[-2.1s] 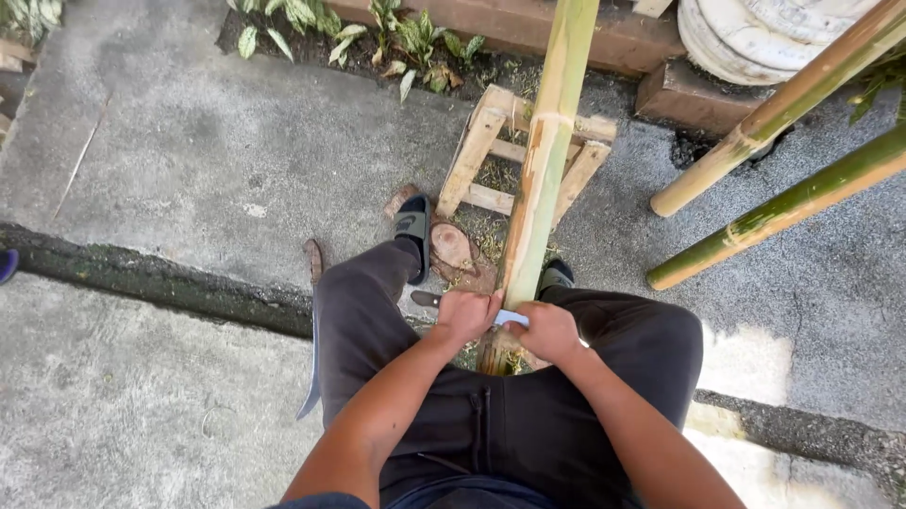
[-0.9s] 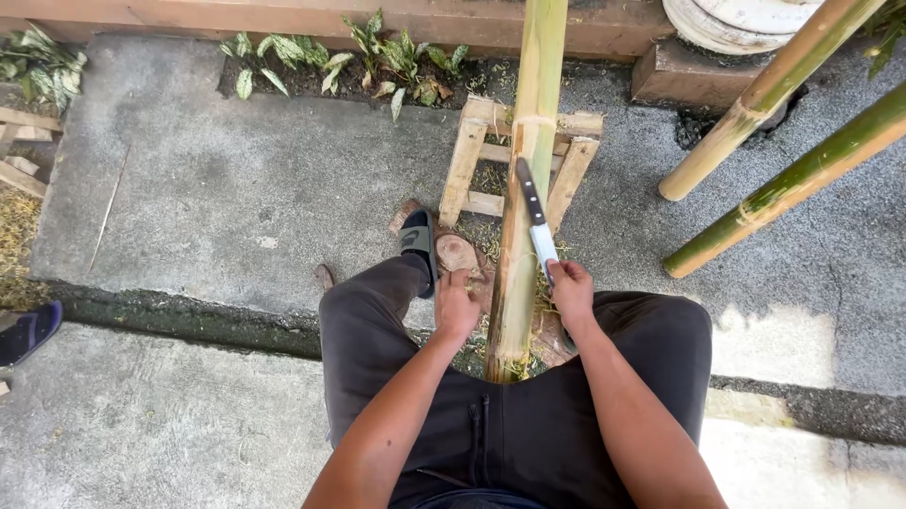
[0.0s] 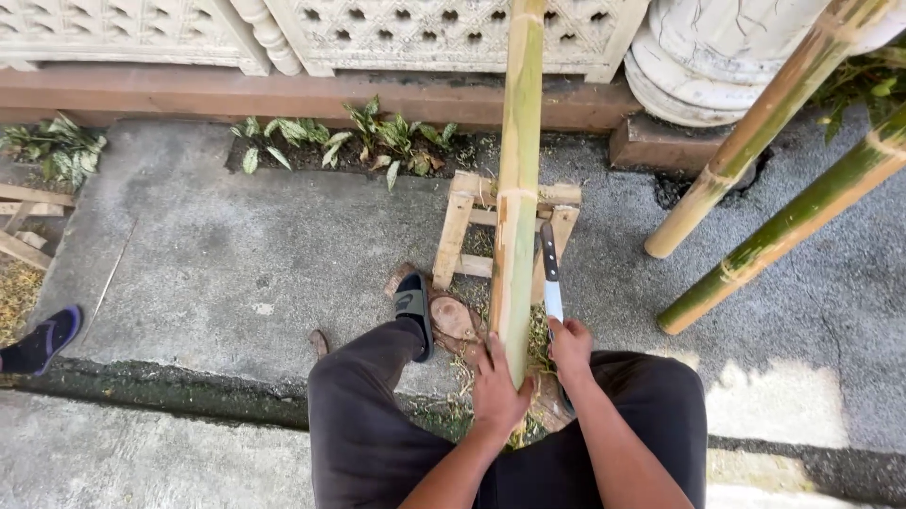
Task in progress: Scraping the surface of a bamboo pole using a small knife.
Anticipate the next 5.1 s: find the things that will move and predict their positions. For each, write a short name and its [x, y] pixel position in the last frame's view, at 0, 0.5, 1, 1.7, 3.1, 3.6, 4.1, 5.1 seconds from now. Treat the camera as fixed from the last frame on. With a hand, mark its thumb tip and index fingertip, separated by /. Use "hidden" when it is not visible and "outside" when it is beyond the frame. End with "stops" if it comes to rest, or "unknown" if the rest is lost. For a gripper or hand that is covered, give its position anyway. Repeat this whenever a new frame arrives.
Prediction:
small knife with dark handle: [552, 287] [552, 275] [540, 275] [571, 287] [531, 289] [538, 285] [563, 285] [557, 301]
left hand: [535, 371]/[483, 330] [530, 367]/[485, 327] [503, 320]/[500, 323] [499, 343]/[496, 362] [535, 349]/[528, 362] [539, 359]/[533, 358] [534, 337]/[510, 326] [539, 338]/[490, 307]
right hand: [551, 317]/[552, 326] [550, 305]/[550, 318] [543, 308]/[538, 314] [566, 312]/[562, 317] [535, 320]/[528, 329] [541, 316]/[535, 323] [563, 311]/[556, 315] [556, 314]/[553, 325]

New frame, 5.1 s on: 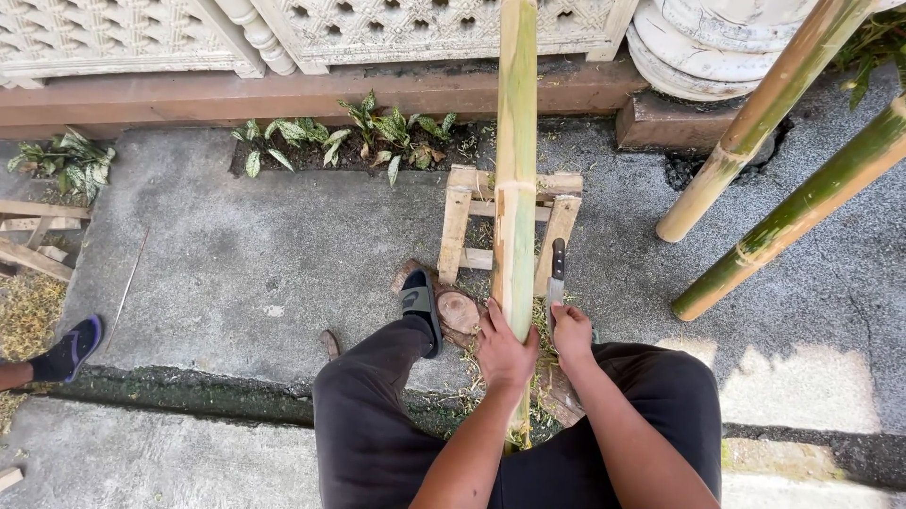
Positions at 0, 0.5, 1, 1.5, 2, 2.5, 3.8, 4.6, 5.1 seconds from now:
small knife with dark handle: [556, 288] [562, 286] [567, 284] [576, 290] [573, 297] [597, 298] [530, 278] [527, 259] [523, 264]
left hand: [535, 328]/[485, 299] [531, 327]/[484, 299] [530, 321]/[489, 298] [524, 318]/[486, 297] [521, 317]/[487, 295] [580, 346]/[560, 335] [521, 267]/[483, 250] [523, 249]/[485, 252] [524, 257]/[484, 255]
right hand: [556, 302]/[553, 313] [555, 300]/[555, 312] [563, 299]/[561, 309] [595, 296]/[580, 289] [587, 278]/[593, 289] [626, 271]/[617, 274] [526, 281]/[553, 302] [530, 268]/[544, 303] [525, 273]/[541, 305]

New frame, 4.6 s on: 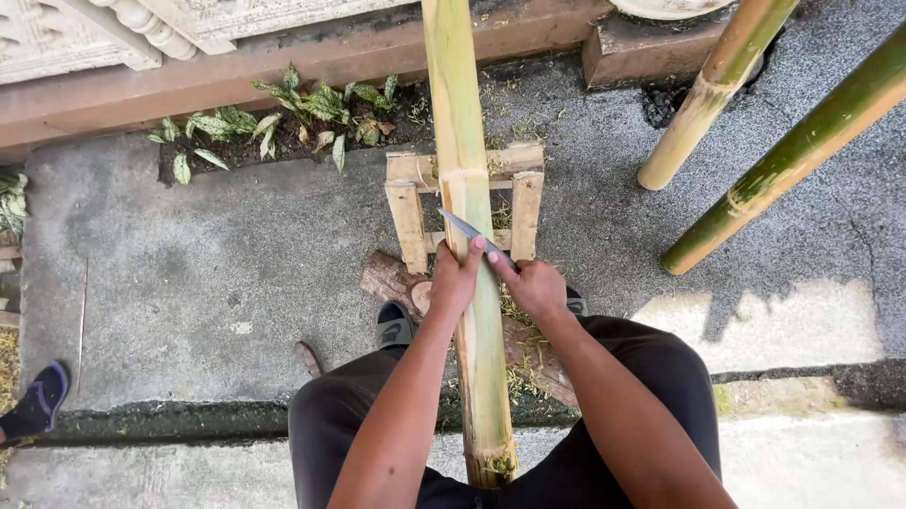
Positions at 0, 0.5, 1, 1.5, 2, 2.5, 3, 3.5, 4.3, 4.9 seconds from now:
small knife with dark handle: [488, 246] [485, 252] [486, 270] [496, 262] [502, 279] [500, 271] [520, 194] [530, 182] [487, 223] [490, 225]
left hand: [481, 240]/[444, 243] [482, 250]/[442, 249] [480, 259]/[431, 251] [487, 253]/[436, 247] [492, 272]/[442, 260] [490, 264]/[451, 260] [508, 255]/[454, 229] [507, 302]/[495, 299] [462, 215]/[451, 205] [505, 269]/[443, 253]
right hand: [492, 258]/[516, 288] [488, 264]/[513, 290] [487, 279]/[513, 296] [490, 270]/[519, 287] [498, 287]/[527, 301] [496, 280]/[527, 296] [527, 212]/[515, 260] [532, 199]/[525, 245] [477, 229]/[513, 251] [482, 235]/[517, 256]

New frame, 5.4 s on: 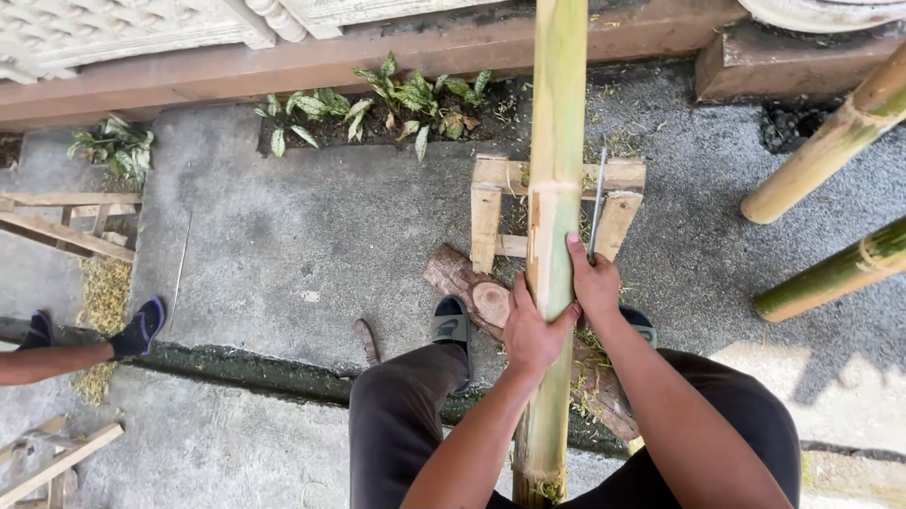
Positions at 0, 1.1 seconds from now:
small knife with dark handle: [595, 219] [610, 229]
right hand: [574, 238]/[575, 266] [589, 251]/[597, 270]

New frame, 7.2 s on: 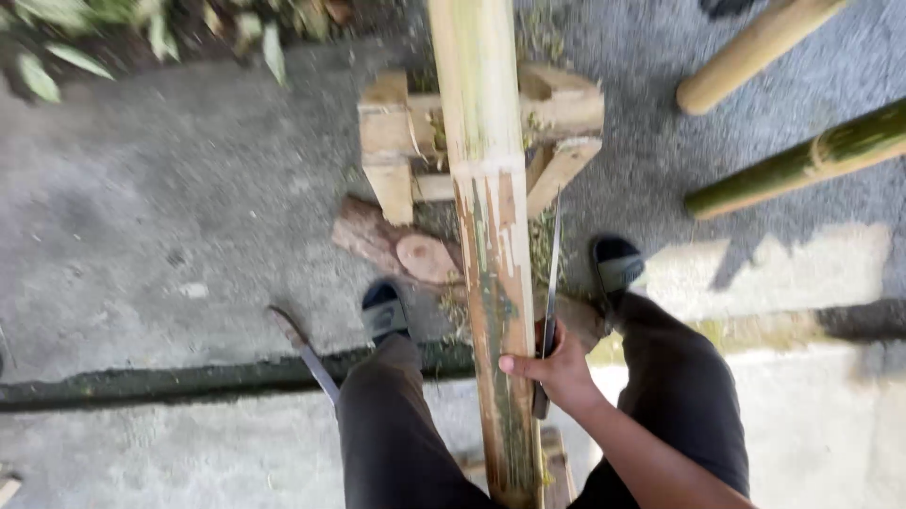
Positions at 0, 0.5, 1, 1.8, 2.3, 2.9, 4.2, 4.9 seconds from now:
small knife with dark handle: [549, 304] [555, 262] [548, 292] [480, 246] [494, 254] [490, 244] [485, 222] [474, 199]
partly scraped pale bamboo pole: [490, 191] [486, 150] [450, 187] [453, 194] [445, 181] [442, 177] stops
right hand: [502, 361]/[522, 325] [513, 310]/[531, 307] [528, 323]/[532, 326] [488, 271]/[523, 266] [491, 275]/[535, 268] [489, 268]/[534, 263] [480, 244]/[524, 244] [471, 220]/[517, 225]

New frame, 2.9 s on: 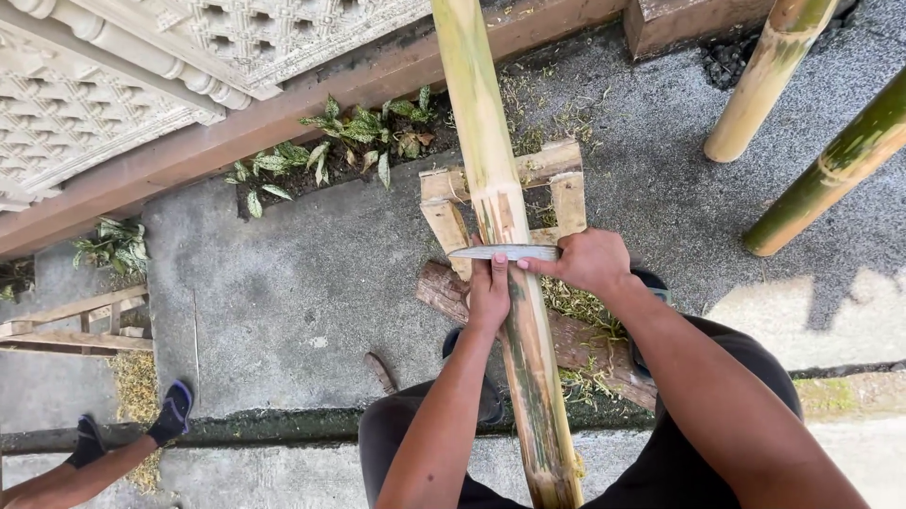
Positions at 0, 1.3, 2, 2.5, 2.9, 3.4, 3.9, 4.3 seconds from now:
small knife with dark handle: [527, 253] [522, 235] [511, 217] [507, 208] [507, 201] [505, 194] [523, 244] [519, 235]
left hand: [499, 253]/[473, 237] [492, 234]/[487, 229] [483, 215]/[486, 217] [483, 205]/[490, 212] [480, 198]/[492, 209] [492, 197]/[484, 206] [510, 246]/[479, 228] [503, 233]/[494, 224]
right hand: [521, 270]/[573, 272] [514, 251]/[563, 256] [505, 232]/[554, 239] [503, 224]/[551, 233] [500, 216]/[551, 229] [510, 213]/[545, 241] [519, 260]/[565, 263] [513, 248]/[560, 254]

